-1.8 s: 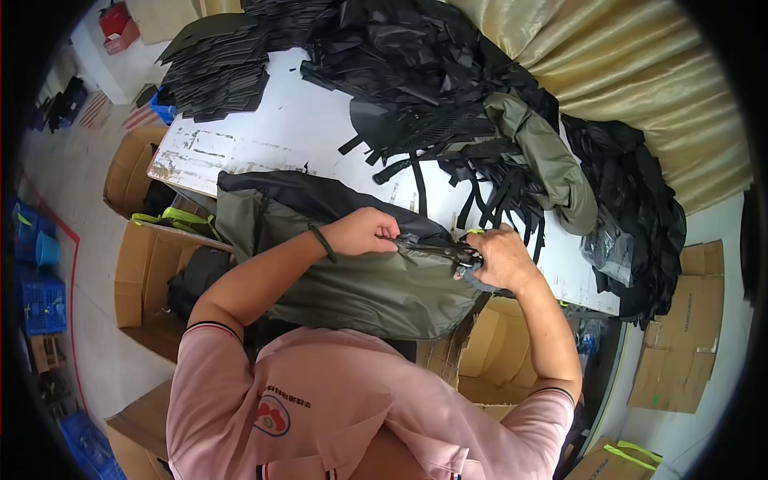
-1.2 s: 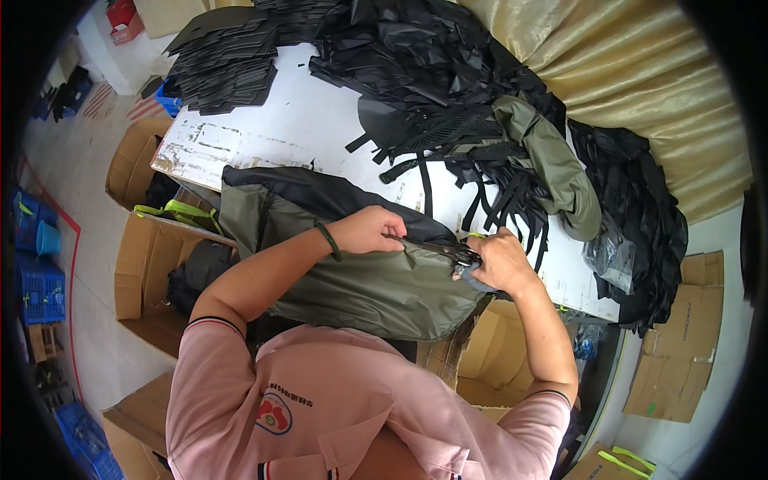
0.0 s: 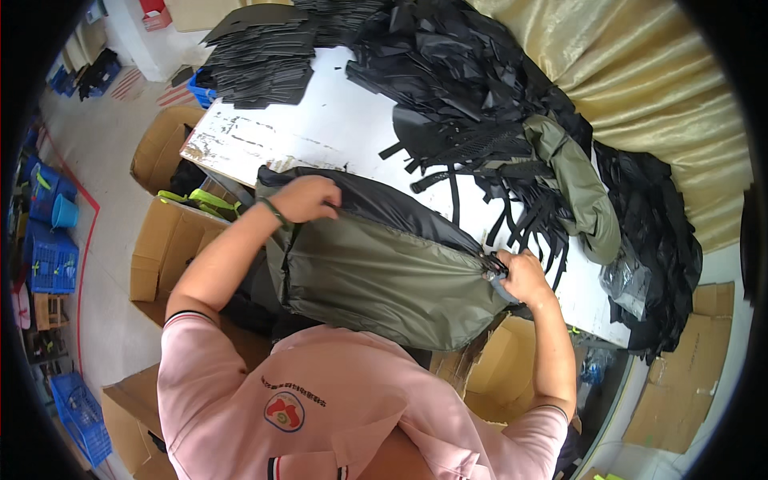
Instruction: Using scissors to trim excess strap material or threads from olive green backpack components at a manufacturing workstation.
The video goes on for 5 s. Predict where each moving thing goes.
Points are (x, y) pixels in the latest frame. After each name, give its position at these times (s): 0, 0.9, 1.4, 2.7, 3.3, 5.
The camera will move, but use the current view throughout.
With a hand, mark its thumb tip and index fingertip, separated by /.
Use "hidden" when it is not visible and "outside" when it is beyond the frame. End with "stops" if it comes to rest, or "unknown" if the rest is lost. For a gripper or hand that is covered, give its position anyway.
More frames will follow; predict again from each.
large scissors with wrapped handles: (493, 265) (457, 242) (364, 228) (467, 180) (531, 224) hidden
olive green backpack body: (382, 264) (365, 263) (345, 274) (261, 204) (148, 136) hidden
olive green backpack body: (574, 186) (574, 186) (574, 186) (574, 186) (574, 186) (744, 222)
left hand: (335, 218)/(333, 206) (299, 216)/(301, 209) (301, 225)/(300, 217) (138, 123)/(135, 121) (199, 122)/(193, 115) unknown
right hand: (501, 280)/(502, 266) (445, 256)/(470, 238) (365, 252)/(383, 225) (444, 201)/(466, 184) (512, 222)/(526, 226) unknown

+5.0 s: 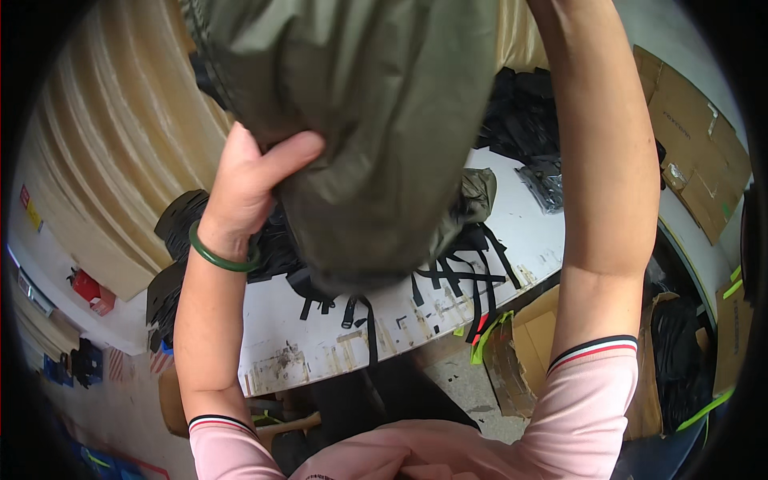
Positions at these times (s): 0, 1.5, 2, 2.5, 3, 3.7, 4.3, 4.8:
large scissors with wrapped handles: hidden (392, 377) (384, 390) (519, 285) (476, 281) (430, 303) (452, 312) (450, 314)
olive green backpack body: (354, 132) (321, 388) (308, 393) (346, 382) (357, 382) (360, 387) stops
left hand: (311, 138)/(307, 74) (278, 332)/(274, 322) (246, 331)/(241, 336) (254, 357)/(249, 361) (309, 345)/(306, 329) (405, 331)/(410, 327) (405, 333)/(410, 329) (406, 337)/(412, 333)

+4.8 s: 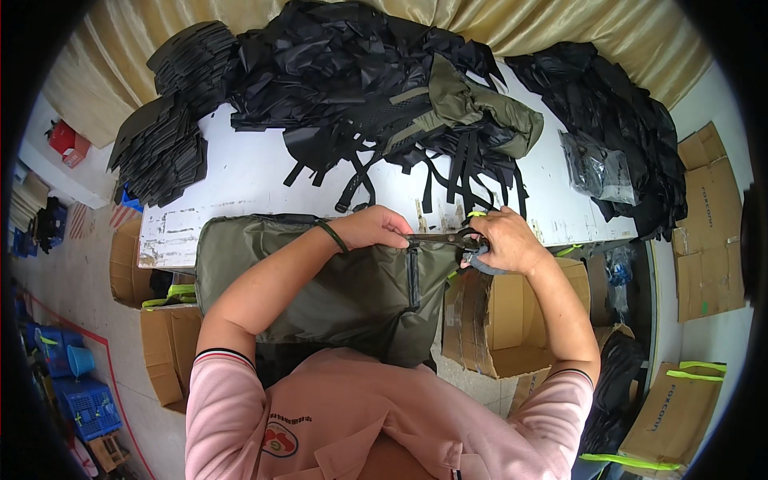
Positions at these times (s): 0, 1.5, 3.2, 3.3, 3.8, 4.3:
large scissors with wrapped handles: (462, 240) (445, 223) (310, 231) (310, 232) (314, 232) (343, 230)
olive green backpack body: (334, 292) (317, 289) (291, 296) (291, 296) (288, 298) (284, 288)
left hand: (406, 246)/(413, 244) (270, 247)/(269, 235) (272, 259)/(274, 226) (271, 259)/(274, 226) (271, 260)/(274, 227) (225, 239)/(229, 232)
right hand: (481, 257)/(485, 236) (450, 237)/(452, 226) (321, 259)/(332, 225) (321, 259)/(331, 224) (321, 255)/(331, 227) (345, 249)/(352, 237)

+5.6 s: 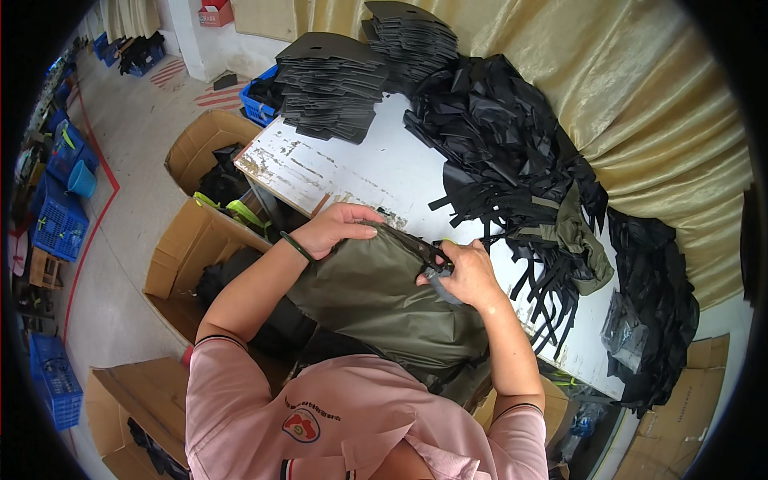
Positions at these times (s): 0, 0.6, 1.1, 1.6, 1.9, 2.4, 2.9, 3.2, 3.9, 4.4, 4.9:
large scissors with wrapped handles: (431, 258) (459, 234) (728, 203) (544, 365) (494, 386) (454, 398) (514, 366) (517, 352) (522, 364) (518, 365) (524, 364)
olive green backpack body: (384, 302) (408, 312) (511, 119) (495, 238) (406, 301) (420, 311) (412, 312) (421, 321) (441, 333) stops
left hand: (372, 235)/(385, 225) (391, 263)/(384, 260) (399, 269)/(394, 242) (363, 140)/(376, 115) (392, 237)/(395, 210) (498, 305)/(506, 292) (513, 318)/(510, 317) (514, 342)/(515, 339) (495, 341)/(502, 335) stops
right hand: (420, 286)/(447, 265) (429, 239)/(444, 227) unknown

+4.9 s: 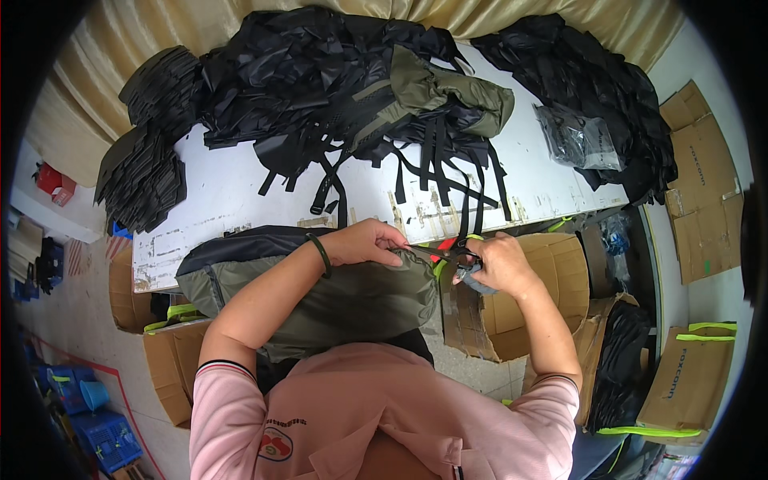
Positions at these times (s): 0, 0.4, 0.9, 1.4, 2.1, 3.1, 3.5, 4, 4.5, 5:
large scissors with wrapped handles: (460, 258) (433, 236) (448, 223) (412, 233) (402, 236) (392, 240) (412, 231) (415, 218) (278, 262) (257, 274)
olive green backpack body: (336, 295) (315, 293) (318, 291) (320, 290) (314, 290) (311, 293) (311, 295) (307, 288) (280, 311) (272, 323)
left hand: (399, 265)/(409, 255) (382, 262)/(385, 244) (311, 261)/(312, 254) (344, 262)/(339, 252) (343, 263)/(336, 254) (344, 264)/(339, 256) (306, 267)/(297, 256) (229, 284)/(224, 278) (223, 298)/(218, 293) (223, 303)/(220, 302)
right hand: (459, 278)/(480, 259) (419, 255)/(429, 246) (435, 240)/(443, 234) (424, 253)/(428, 224) (414, 257)/(419, 229) (402, 263)/(407, 233) (425, 241)/(421, 228) (420, 229)/(429, 217) (288, 284)/(290, 250) (269, 297)/(267, 263)

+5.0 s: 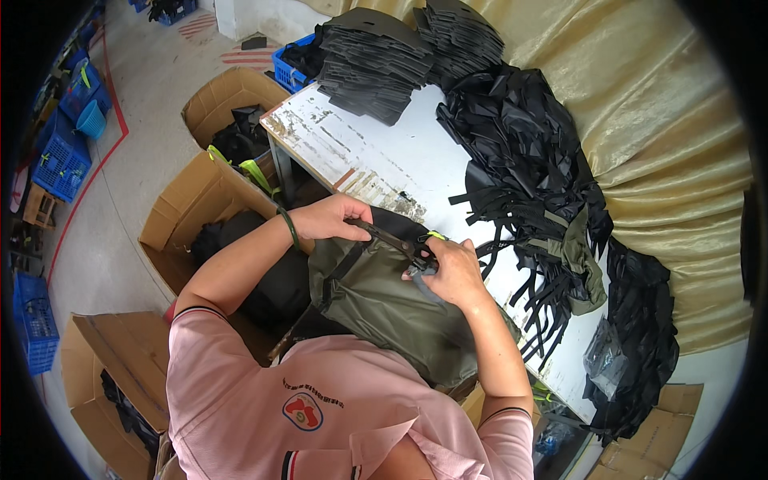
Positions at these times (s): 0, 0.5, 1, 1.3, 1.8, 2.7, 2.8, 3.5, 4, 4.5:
large scissors with wrapped handles: (416, 256) (412, 254) (428, 259) (436, 258) (439, 257) (506, 262) (525, 259) (579, 299) (631, 268) hidden
olive green backpack body: (394, 300) (392, 301) (394, 299) (393, 299) (391, 299) (352, 252) (301, 182) hidden hidden hidden
olive green backpack body: (580, 264) (580, 264) (580, 264) (580, 264) (580, 264) (580, 264) (580, 264) (586, 264) (597, 251) (650, 302)
left hand: (368, 242)/(365, 237) (365, 243)/(364, 238) (367, 242)/(365, 239) (369, 234)/(367, 235) (372, 214)/(371, 222) (282, 121)/(282, 124) (212, 40)/(219, 42) (343, 125)/(349, 118) (463, 209)/(468, 202) (495, 177)/(507, 194)
right hand: (408, 280)/(432, 258) (413, 278)/(433, 259) (414, 278)/(439, 264) (424, 272)/(442, 265) (425, 277)/(438, 273) (480, 276)/(492, 268) (497, 271)/(510, 266) (576, 288)/(577, 301) (624, 259)/(629, 264) unknown

